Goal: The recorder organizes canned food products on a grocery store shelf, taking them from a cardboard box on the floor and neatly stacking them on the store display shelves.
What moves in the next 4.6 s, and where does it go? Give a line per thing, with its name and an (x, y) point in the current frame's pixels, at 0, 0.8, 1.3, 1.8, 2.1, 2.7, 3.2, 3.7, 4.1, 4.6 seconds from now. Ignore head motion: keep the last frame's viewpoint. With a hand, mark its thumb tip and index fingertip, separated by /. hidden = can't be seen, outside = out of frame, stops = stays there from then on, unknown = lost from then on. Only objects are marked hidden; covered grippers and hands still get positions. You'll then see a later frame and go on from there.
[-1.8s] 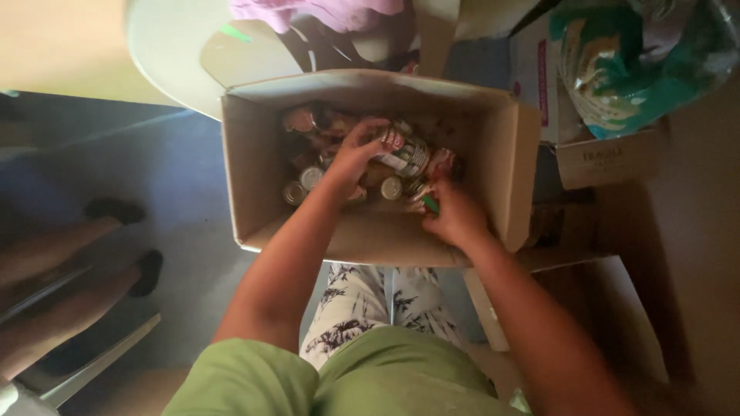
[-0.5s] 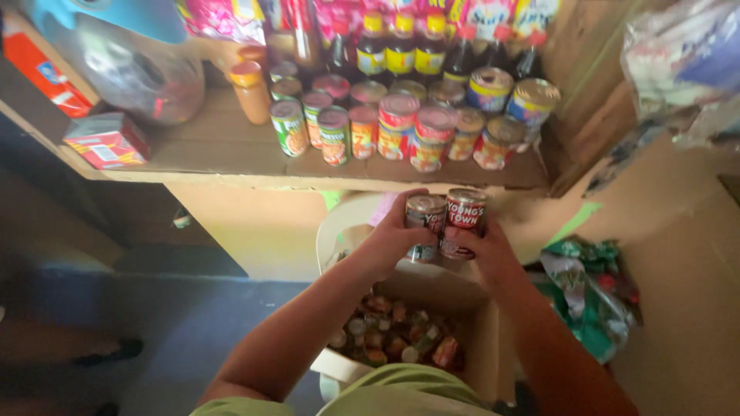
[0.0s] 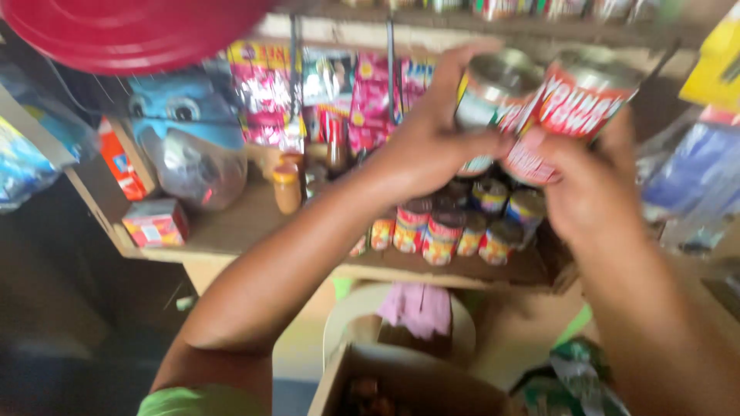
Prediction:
green Young's Town sardine can: (491, 110) outside outside stops
red Young's Town sardine can: (569, 113) outside outside outside outside outside outside outside outside outside
left hand: (504, 140)/(493, 49) outside (536, 6)/outside (534, 9)/outside (555, 13)/outside (557, 11)/outside (546, 26)/outside (617, 7)/outside outside (648, 14)/outside
right hand: (536, 140)/(567, 74) (556, 5)/outside (557, 13)/outside (569, 23)/outside outside outside outside outside outside outside

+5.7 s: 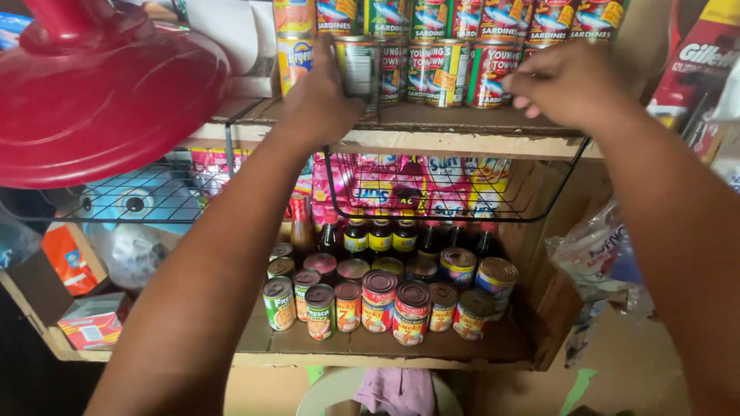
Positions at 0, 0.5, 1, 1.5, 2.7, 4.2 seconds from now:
green Young's Town sardine can: (355, 73) (416, 75) (417, 76) (424, 74) (431, 78) hidden
green Young's Town sardine can: (437, 73) (437, 73) (439, 61) (458, 41) (398, 1) hidden
left hand: (359, 106)/(321, 37) (433, 109)/(385, 61) (429, 106)/(395, 73) (439, 110)/(395, 73) (439, 105)/(415, 74) (430, 137)/(433, 124)
right hand: (508, 83)/(510, 82) (468, 94)/(471, 55) (457, 83)/(450, 33) (464, 54)/(491, 18) outside (468, 147)/(470, 132)

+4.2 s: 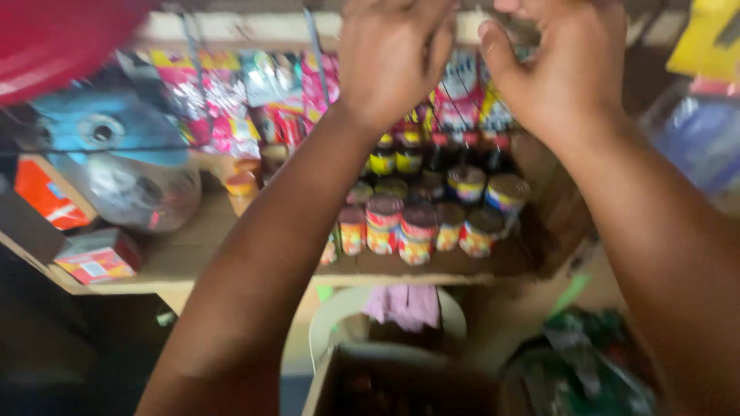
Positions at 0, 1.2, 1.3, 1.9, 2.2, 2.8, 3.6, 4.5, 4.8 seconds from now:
left hand: (448, 27)/(453, 7) outside outside outside outside outside outside outside outside
right hand: (499, 38)/(504, 15) outside outside outside outside outside outside outside outside

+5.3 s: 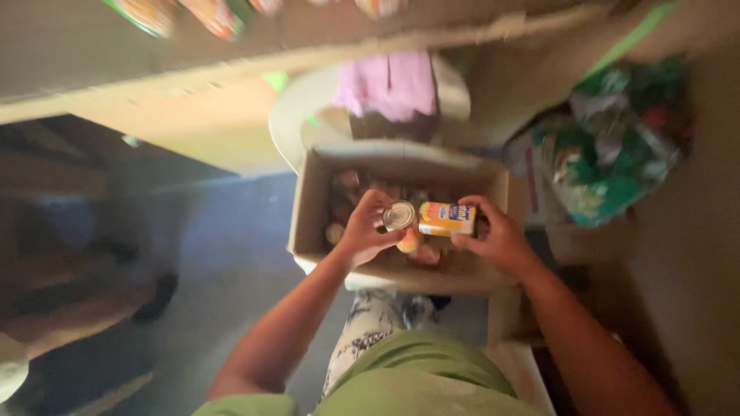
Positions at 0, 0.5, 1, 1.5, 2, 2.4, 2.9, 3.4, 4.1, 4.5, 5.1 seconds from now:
yellow Argentina meat loaf can: (447, 218) (494, 163) hidden hidden hidden hidden hidden hidden hidden hidden hidden
yellow Argentina meat loaf can: (401, 224) (389, 208) (336, 226) hidden hidden hidden hidden hidden hidden hidden hidden
left hand: (403, 232)/(389, 207) (358, 153)/(409, 147) (383, 71)/outside unknown
right hand: (455, 240)/(462, 204) (542, 148)/(515, 78) outside unknown

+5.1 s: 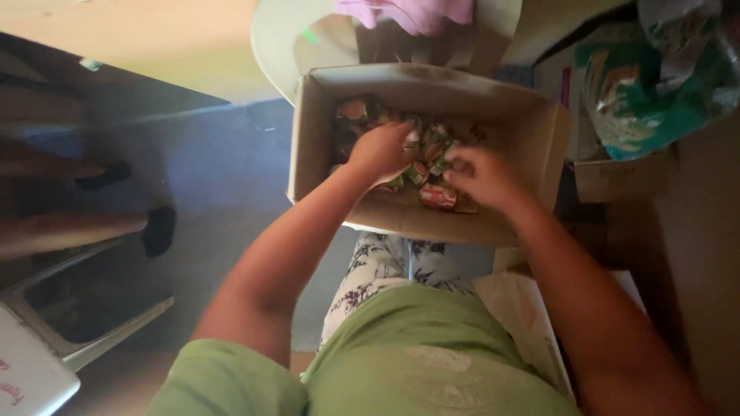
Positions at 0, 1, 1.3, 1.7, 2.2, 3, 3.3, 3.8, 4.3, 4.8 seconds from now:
red-orange Lucky 7 can: hidden hidden hidden (388, 157) (421, 138) hidden hidden hidden hidden hidden
red-orange Lucky 7 can: (438, 196) (435, 198) (441, 198) (447, 198) (478, 138) hidden hidden hidden hidden hidden
left hand: (412, 155)/(415, 131) (360, 163)/(348, 146) (368, 166)/(363, 153) (382, 160)/(366, 143) (413, 179)/(420, 121) unknown
right hand: (448, 175)/(449, 158) (451, 215)/(446, 199) (447, 213)/(444, 199) (439, 211)/(438, 205) (483, 176)/(459, 133) unknown

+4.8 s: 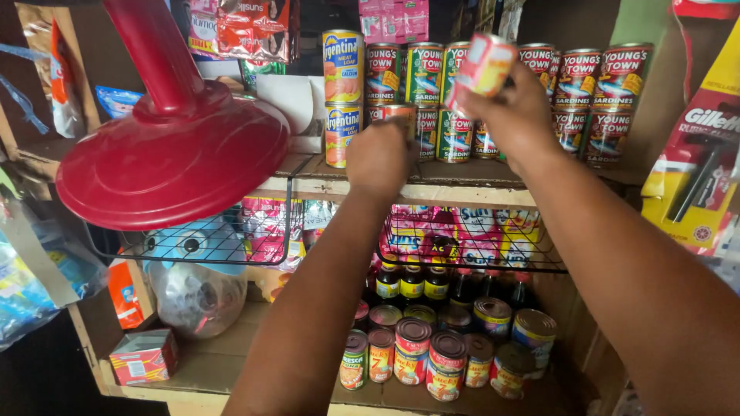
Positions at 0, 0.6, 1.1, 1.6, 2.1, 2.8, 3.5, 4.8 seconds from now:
red-orange Lucky 7 can: (482, 72) (394, 63) (393, 66) (397, 65) (397, 66) (400, 72) hidden hidden
left hand: (412, 143)/(402, 137) (419, 145)/(399, 135) (417, 147)/(398, 120) (411, 142)/(398, 122) (411, 141)/(396, 121) (410, 132)/(401, 125) outside outside
right hand: (461, 100)/(482, 68) (380, 85)/(404, 66) (377, 88)/(409, 75) (385, 96)/(403, 89) (383, 100)/(406, 92) (399, 105)/(417, 102) (503, 414)/(502, 404) outside

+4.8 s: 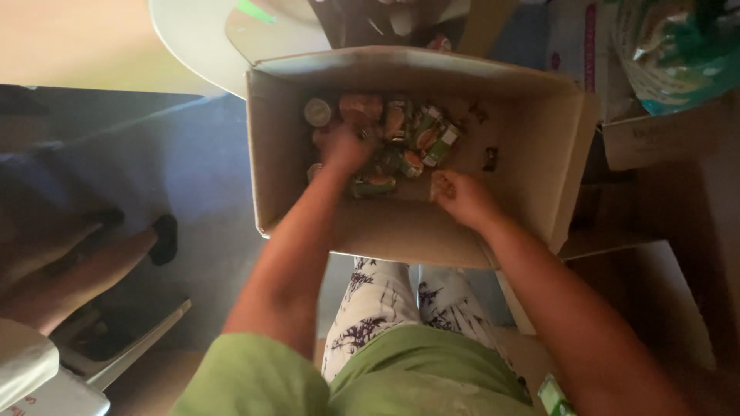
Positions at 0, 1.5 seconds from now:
red-labelled food can: (361, 109) (428, 174)
left hand: (368, 135)/(362, 120) (409, 171)/(410, 159)
right hand: (433, 197)/(436, 174) (420, 188)/(420, 174)

